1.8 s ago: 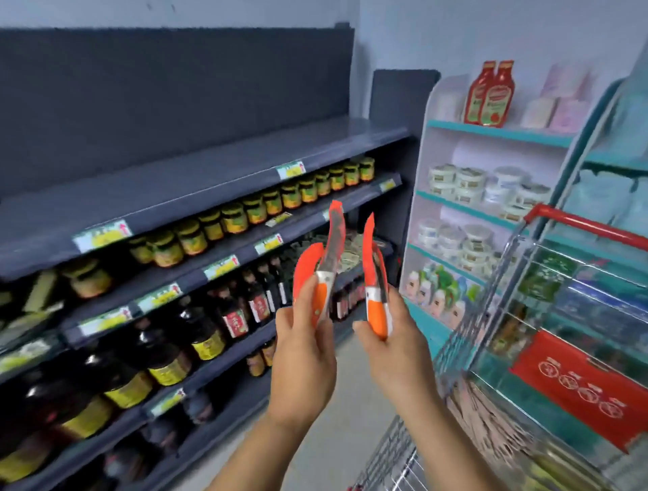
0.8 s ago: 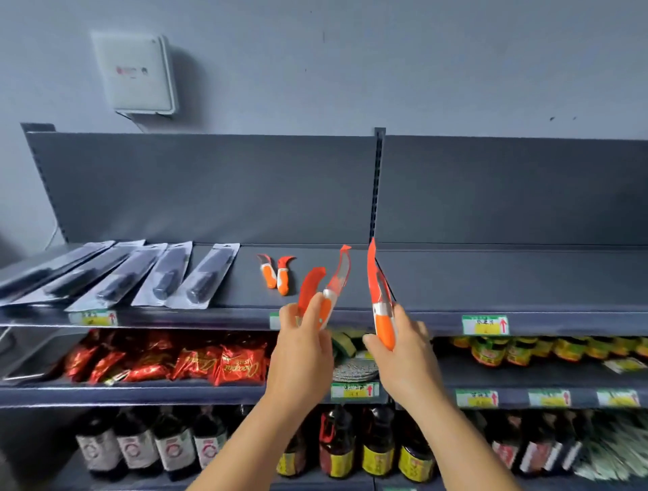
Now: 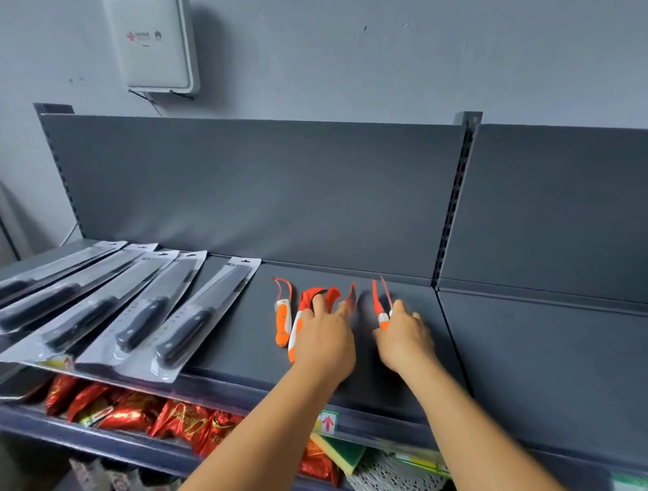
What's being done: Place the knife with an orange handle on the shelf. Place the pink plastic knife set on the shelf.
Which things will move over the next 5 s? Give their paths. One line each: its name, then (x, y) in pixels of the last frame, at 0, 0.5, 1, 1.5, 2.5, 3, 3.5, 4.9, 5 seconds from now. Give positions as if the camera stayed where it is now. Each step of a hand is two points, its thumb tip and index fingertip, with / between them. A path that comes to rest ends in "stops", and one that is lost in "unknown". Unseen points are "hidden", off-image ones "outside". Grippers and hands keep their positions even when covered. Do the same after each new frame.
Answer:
pair of orange-handled knives: (338, 301) (334, 302) (329, 328) stops
pair of orange-handled knives: (382, 306) (373, 312) (389, 332) stops
left hand: (337, 329)/(343, 293) (352, 330)/(343, 300) (366, 367)/(361, 343) outside unknown
right hand: (379, 326)/(393, 313) (365, 332)/(377, 308) (383, 366)/(400, 329) outside unknown

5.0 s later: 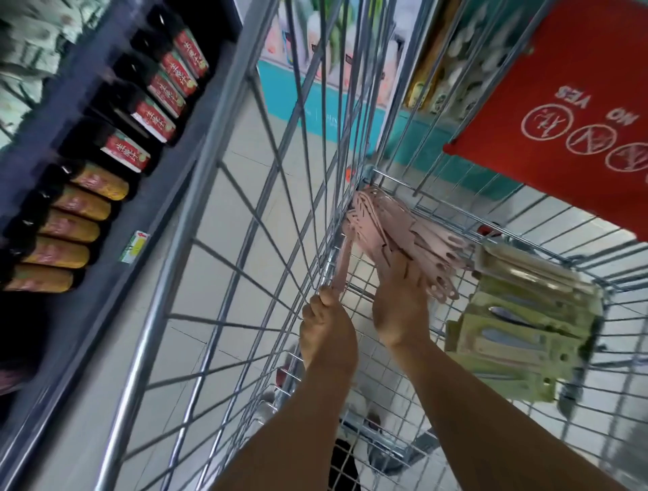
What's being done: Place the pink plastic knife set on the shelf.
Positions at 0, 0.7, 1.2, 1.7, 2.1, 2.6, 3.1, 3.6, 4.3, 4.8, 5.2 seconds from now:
pink plastic knife set: (342, 265) (365, 343) hidden hidden hidden hidden hidden hidden hidden hidden hidden
pink plastic knife set: (373, 235) (440, 335) hidden hidden hidden hidden hidden hidden hidden hidden hidden
left hand: (337, 339)/(326, 308) (328, 435)/(324, 348) unknown
right hand: (394, 293)/(394, 254) (443, 434)/(465, 366) unknown

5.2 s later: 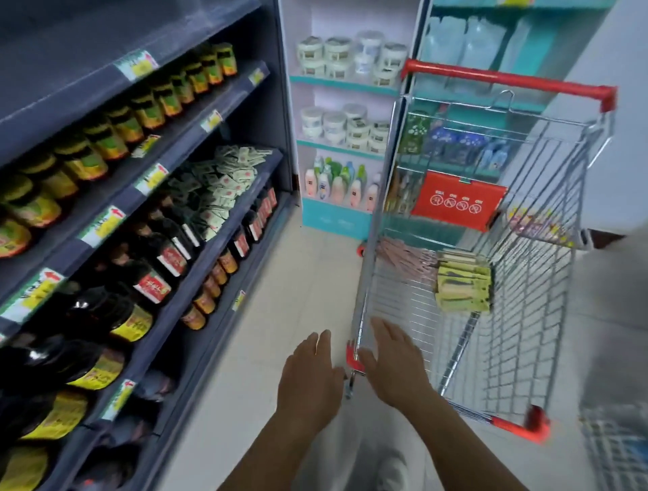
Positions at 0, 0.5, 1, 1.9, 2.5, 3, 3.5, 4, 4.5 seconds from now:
pink plastic knife set: hidden hidden hidden hidden hidden (386, 257) (405, 245) (416, 199) (316, 130)
pink plastic knife set: hidden hidden hidden hidden (403, 255) (400, 256) (427, 246) (452, 200) (358, 127)
left hand: (340, 357)/(326, 321) (440, 330)/(426, 300) (419, 270)/(412, 248) (411, 265)/(400, 249) unknown
right hand: (360, 342)/(372, 311) (457, 332)/(466, 312) (443, 271)/(455, 258) (421, 253)/(418, 245) (407, 264)/(405, 261) (410, 276)/(413, 267) (435, 265)/(429, 257) (460, 230)/(457, 229) (379, 174)/(374, 152)

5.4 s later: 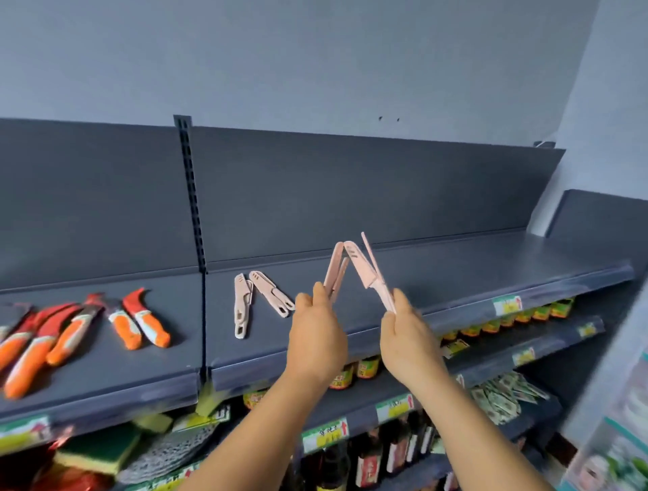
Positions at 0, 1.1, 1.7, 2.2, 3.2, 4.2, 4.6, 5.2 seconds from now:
pink plastic knife set: (335, 270) (286, 275) (293, 289) stops
pink plastic knife set: (371, 270) (303, 275) stops
left hand: (321, 314)/(324, 286) (308, 289)/(293, 277) (350, 333)/(344, 319) outside unknown
right hand: (393, 305)/(393, 282) (312, 288)/(321, 273) (364, 329)/(372, 307) outside unknown

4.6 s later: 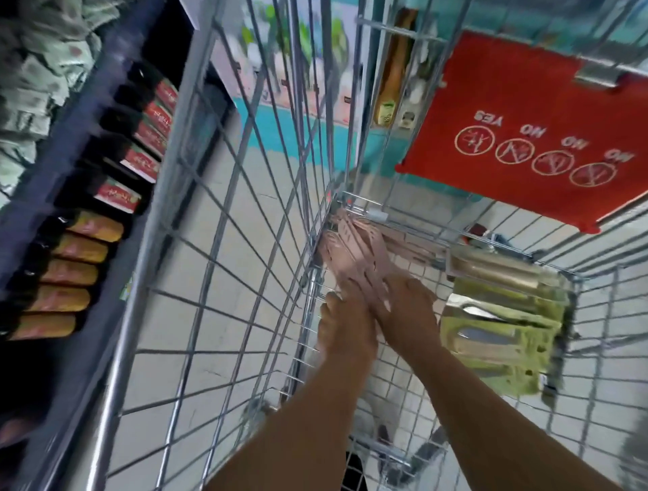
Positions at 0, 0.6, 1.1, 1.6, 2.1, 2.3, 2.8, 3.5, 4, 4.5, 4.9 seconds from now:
pink plastic knife set: hidden (335, 263) (335, 269) (339, 284) outside hidden hidden hidden hidden hidden hidden
pink plastic knife set: hidden (371, 258) (379, 270) (395, 279) outside hidden hidden hidden hidden hidden hidden
left hand: (361, 313)/(343, 279) (350, 305)/(322, 282) (336, 323)/(316, 291) (334, 359)/(323, 312) outside unknown
right hand: (374, 295)/(382, 280) (370, 285)/(378, 276) (394, 308)/(397, 288) (413, 346)/(405, 307) outside unknown

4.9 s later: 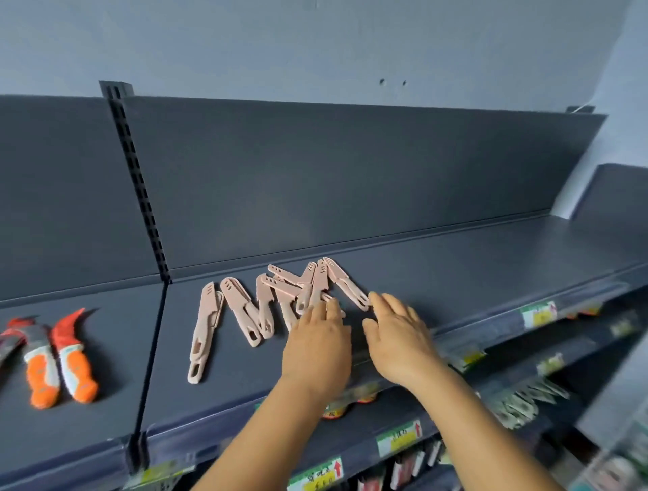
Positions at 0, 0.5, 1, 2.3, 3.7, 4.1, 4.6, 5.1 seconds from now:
left hand: (346, 317)/(334, 288) outside outside outside outside outside unknown
right hand: (367, 312)/(372, 283) outside outside outside outside outside unknown

